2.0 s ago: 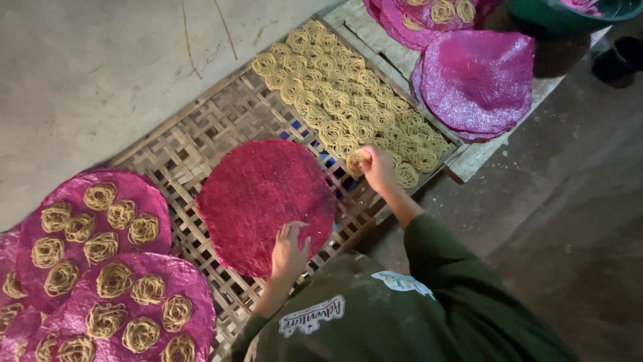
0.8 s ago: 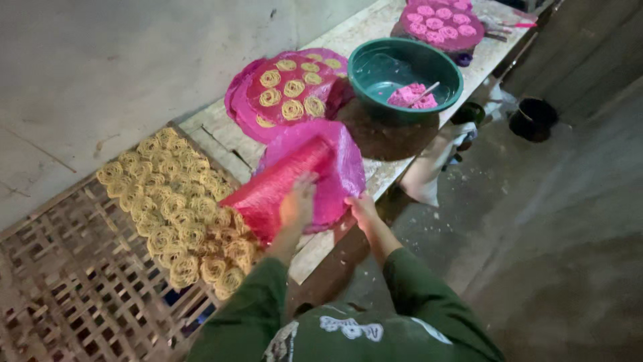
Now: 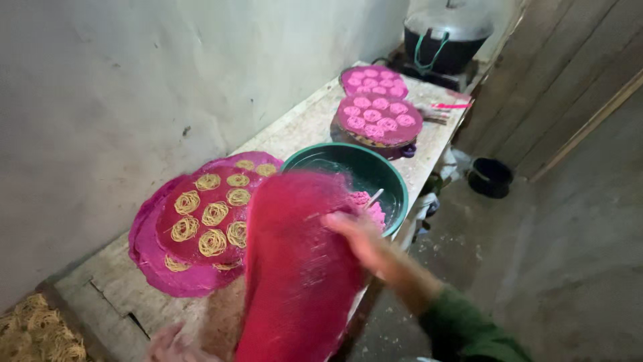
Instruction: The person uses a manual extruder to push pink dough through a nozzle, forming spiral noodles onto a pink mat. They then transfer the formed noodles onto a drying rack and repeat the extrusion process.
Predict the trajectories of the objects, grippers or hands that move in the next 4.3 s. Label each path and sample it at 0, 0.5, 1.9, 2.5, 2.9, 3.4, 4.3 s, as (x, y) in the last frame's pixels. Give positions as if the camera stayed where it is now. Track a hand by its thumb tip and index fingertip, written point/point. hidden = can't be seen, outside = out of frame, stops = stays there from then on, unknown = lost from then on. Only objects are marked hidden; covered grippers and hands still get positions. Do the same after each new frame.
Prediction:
red round mesh mat: (299, 266) (529, 136) (346, 94) (376, 118) (384, 114) stops
stack of magenta mats: (378, 180) (523, 57) (280, 159) (280, 159) (287, 149) (290, 145) (308, 134)
green plastic basin: (357, 181) (338, 200) (347, 186) stops
manual dough extruder: (432, 115) (432, 115) (432, 115) (432, 115) (432, 115) (432, 115) (416, 151)
left hand: (173, 324)/(161, 315) (308, 240)/(278, 232) (380, 221)/(371, 230) (370, 152)/(357, 156) (337, 128)/(319, 131) (326, 133)/(304, 132) (440, 123)/(431, 103)
right hand: (333, 222)/(326, 211) (559, 132)/(549, 130) (340, 59)/(335, 65) (393, 112)/(386, 102) (412, 107)/(409, 93) (435, 128)/(432, 109) (447, 120)/(434, 116)

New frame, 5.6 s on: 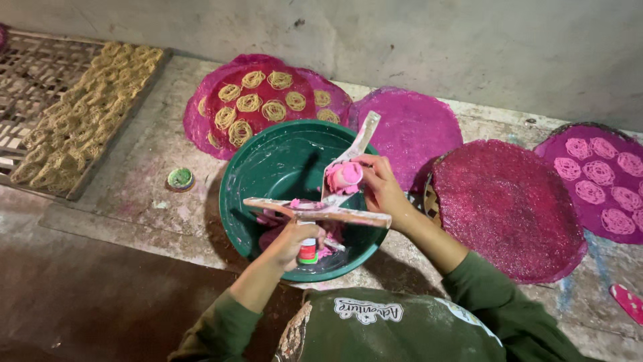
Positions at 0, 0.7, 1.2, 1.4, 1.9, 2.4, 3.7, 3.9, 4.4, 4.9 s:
manual dough extruder: (320, 201) (332, 210) (338, 211) (341, 209) (305, 201) (285, 198) (232, 219) stops
metal knife: (330, 242) (330, 242) (330, 242) (330, 242) (330, 242) (330, 242) (320, 239) (313, 223) (300, 194) (318, 199)
pink dough lump: (281, 236) (281, 236) (281, 236) (281, 236) (281, 236) (281, 236) (281, 236) (281, 236) (281, 236) (301, 235)
left hand: (320, 233)/(323, 232) (348, 228)/(315, 180) (357, 232)/(320, 180) (356, 230)/(320, 175) (316, 228)/(316, 219) (302, 211)/(297, 197) (260, 220)/(228, 204) (259, 219)/(225, 204) (258, 219)/(226, 204) (258, 227)/(228, 214)
right hand: (366, 186)/(349, 166) (383, 169)/(379, 158) (352, 188)/(350, 176) (349, 194)/(348, 185) (395, 193)/(396, 183) (348, 203)/(346, 192) (283, 230)/(281, 224) (280, 213)/(284, 208) (266, 217)/(263, 215) (284, 233)/(278, 239)

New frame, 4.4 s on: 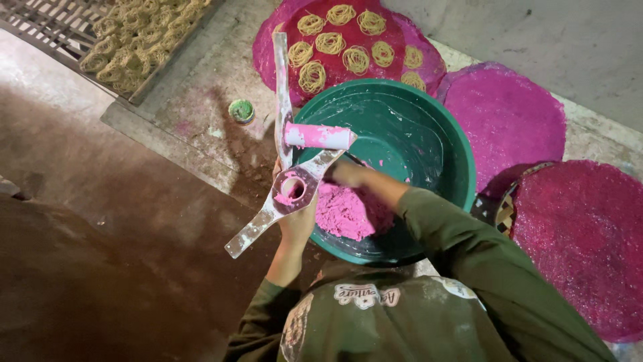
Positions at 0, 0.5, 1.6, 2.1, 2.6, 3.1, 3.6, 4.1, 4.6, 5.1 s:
manual dough extruder: (293, 179) (290, 180) (292, 177) (296, 175) (335, 189) (336, 174) (314, 145) (315, 162) (427, 202) (500, 296)
metal knife: (357, 161) (379, 174) (356, 160) (360, 224) (406, 202) (384, 189) (366, 190) (366, 178) (362, 194) (359, 208)
left hand: (316, 182)/(289, 157) (313, 189)/(287, 167) (315, 181)/(284, 156) (317, 177)/(289, 154) (349, 200)/(334, 164) (349, 188)/(339, 157) (322, 154)/(291, 119) (323, 170)/(307, 140) (404, 238)/(417, 222) (493, 311)/(508, 277)
right hand: (316, 175)/(312, 172) (334, 199)/(324, 203) (386, 167)/(381, 160) (383, 248)/(362, 226) (440, 208)/(421, 207) (440, 207)/(424, 194) (402, 212)/(382, 189) (430, 203)/(401, 179) (532, 168)/(449, 125) (525, 327)/(530, 309)

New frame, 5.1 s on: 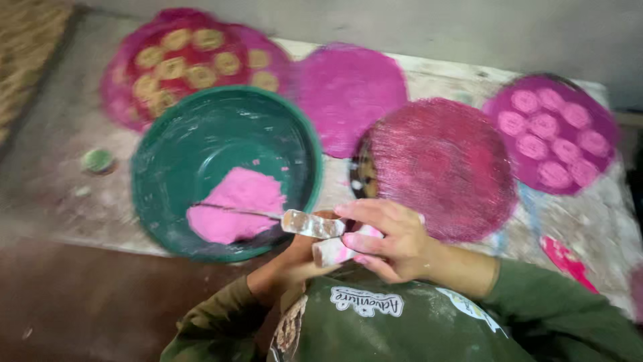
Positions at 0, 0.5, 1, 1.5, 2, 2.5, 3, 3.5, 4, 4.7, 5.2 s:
manual dough extruder: (337, 238) (466, 182) (426, 179) (427, 176) (434, 167) (442, 160) (411, 145) (419, 139) (421, 127) (490, 130) (522, 147)
left hand: (346, 253)/(350, 220) (396, 167)/(435, 114) (357, 120)/(373, 136) (356, 118)/(372, 135) (392, 129)/(416, 143) (403, 154)/(400, 136) (349, 99)/(365, 115) (353, 100)/(369, 113) (373, 113)/(404, 137) (387, 151)/(394, 138) (400, 151)/(406, 149)
right hand: (353, 256)/(343, 239) (507, 208)/(472, 239) (458, 198)/(463, 227) (458, 192)/(465, 219) (467, 184)/(470, 199) (476, 180)/(470, 205) (444, 153)/(443, 172) (450, 147)/(461, 171) (455, 138)/(459, 155) (519, 162)/(496, 176) (551, 192)/(511, 195)

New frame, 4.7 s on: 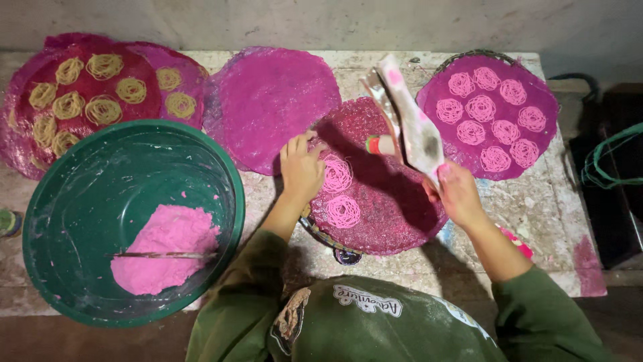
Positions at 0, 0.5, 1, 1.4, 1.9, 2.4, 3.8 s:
manual dough extruder: (414, 131) (446, 146) (450, 155) (449, 155) (423, 147) (191, 295) (41, 258)
left hand: (319, 162)/(325, 148) (334, 160)/(340, 156) (348, 157)/(344, 159) (322, 155)/(320, 156) (167, 224)/(165, 228) (217, 301)/(213, 252) (76, 256)/(71, 257)
right hand: (444, 163)/(427, 177) (476, 192)/(444, 194) (479, 200)/(445, 200) (478, 202)/(443, 203) (448, 195)/(415, 194) (256, 299)/(256, 258) (134, 225)/(125, 218)

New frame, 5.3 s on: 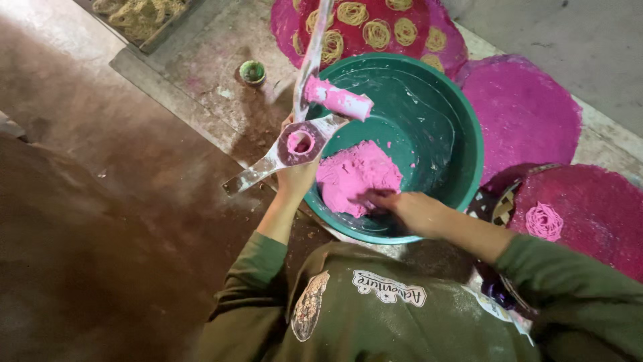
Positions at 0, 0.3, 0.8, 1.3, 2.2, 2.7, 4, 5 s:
manual dough extruder: (301, 136) (329, 140) (368, 164) (361, 153) (346, 125) (359, 161) (332, 126) (404, 159)
metal knife: (370, 200) (386, 187) (389, 174) (393, 159) (396, 159) hidden (370, 127) hidden
left hand: (324, 138)/(310, 121) (351, 144)/(338, 124) (380, 187)/(381, 152) (361, 163)/(371, 147) (351, 139)/(334, 92) (369, 181)/(374, 156) (345, 133)/(326, 99) (383, 204)/(398, 186)
right hand: (395, 220)/(364, 193) (441, 195)/(422, 191) (408, 180)/(404, 173) (425, 178)/(419, 173) (427, 179)/(411, 162) (414, 180)/(415, 178) (403, 157)/(387, 129) (499, 148)/(453, 97)

